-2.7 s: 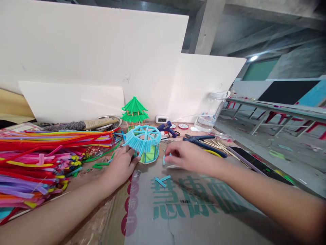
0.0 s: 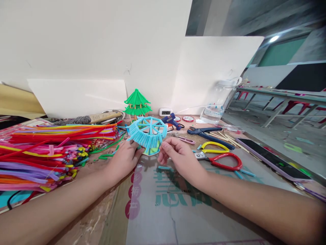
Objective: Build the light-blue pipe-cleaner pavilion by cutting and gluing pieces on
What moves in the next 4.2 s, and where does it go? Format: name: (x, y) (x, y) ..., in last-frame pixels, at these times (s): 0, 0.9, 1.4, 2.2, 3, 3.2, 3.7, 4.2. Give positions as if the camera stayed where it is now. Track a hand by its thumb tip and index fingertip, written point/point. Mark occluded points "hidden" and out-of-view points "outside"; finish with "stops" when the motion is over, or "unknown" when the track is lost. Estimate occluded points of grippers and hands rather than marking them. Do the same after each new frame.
right hand: (160, 141)/(162, 150) (155, 145)/(158, 154) (162, 149)/(163, 140) (156, 151)/(157, 139) (158, 154)/(159, 131) (157, 156)/(158, 135) (161, 152)/(165, 126) (160, 151)/(167, 119)

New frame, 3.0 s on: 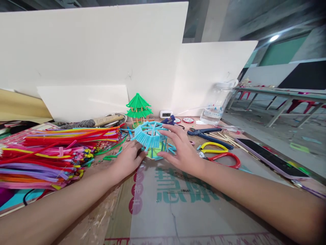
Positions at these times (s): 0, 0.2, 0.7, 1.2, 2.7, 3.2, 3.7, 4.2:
light-blue pipe-cleaner pavilion: (151, 138) (152, 139) (152, 138) (152, 136) (148, 136) (155, 136) (158, 135) (151, 136)
left hand: (146, 152)/(146, 151) (148, 152)/(149, 150) (147, 151)/(145, 152) (149, 153)/(146, 149) (143, 147)/(145, 144) (146, 150)/(147, 151) (147, 150)/(149, 150) (147, 150)/(142, 142)
right hand: (158, 154)/(159, 133) (157, 156)/(158, 136) (160, 152)/(163, 128) (160, 151)/(166, 121) (165, 141)/(168, 128) (166, 140)/(169, 146) (167, 139)/(169, 145) (162, 143)/(164, 151)

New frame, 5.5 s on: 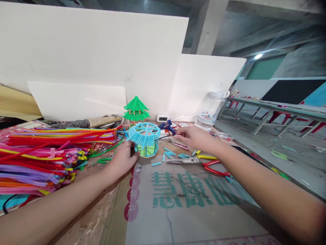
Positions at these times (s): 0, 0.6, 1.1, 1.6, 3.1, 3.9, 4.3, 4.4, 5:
dark blue hot glue gun: (167, 126) (167, 126) (166, 124) (172, 116) (183, 149) stops
right hand: (171, 137)/(176, 143) (170, 131)/(177, 136) (167, 132)/(167, 128) (170, 123)/(166, 124) (171, 152)/(182, 155) (172, 154)/(179, 156) (171, 155)/(177, 156) (171, 156)/(176, 156) (172, 154)/(179, 156)

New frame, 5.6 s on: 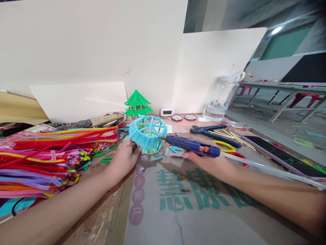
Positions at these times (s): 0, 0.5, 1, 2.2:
dark blue hot glue gun: (193, 146) (192, 147) (191, 148) (205, 115)
right hand: (180, 151)/(191, 153) (179, 153)/(188, 154) (176, 155)/(183, 154) (195, 120)/(191, 138)

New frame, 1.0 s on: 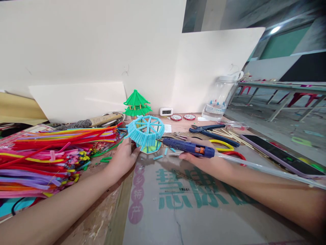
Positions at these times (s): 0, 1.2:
dark blue hot glue gun: (189, 147) (203, 115)
right hand: (175, 155)/(182, 153) (193, 120)/(190, 138)

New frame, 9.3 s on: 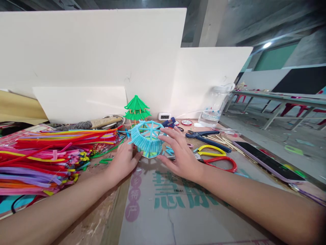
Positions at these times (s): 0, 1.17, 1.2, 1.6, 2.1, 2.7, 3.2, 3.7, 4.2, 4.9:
dark blue hot glue gun: (170, 123) (170, 123) (170, 123) (170, 123) (170, 123) (170, 123) (168, 124) (174, 113) (180, 145) (181, 143)
right hand: (161, 156)/(158, 138) (162, 152)/(157, 143) (162, 151)/(157, 143) (162, 151)/(158, 139) (178, 130)/(177, 133) (187, 139)/(189, 140) (172, 130)/(172, 127) (178, 122)/(176, 125) (179, 150)/(180, 148) (180, 151)/(183, 153)

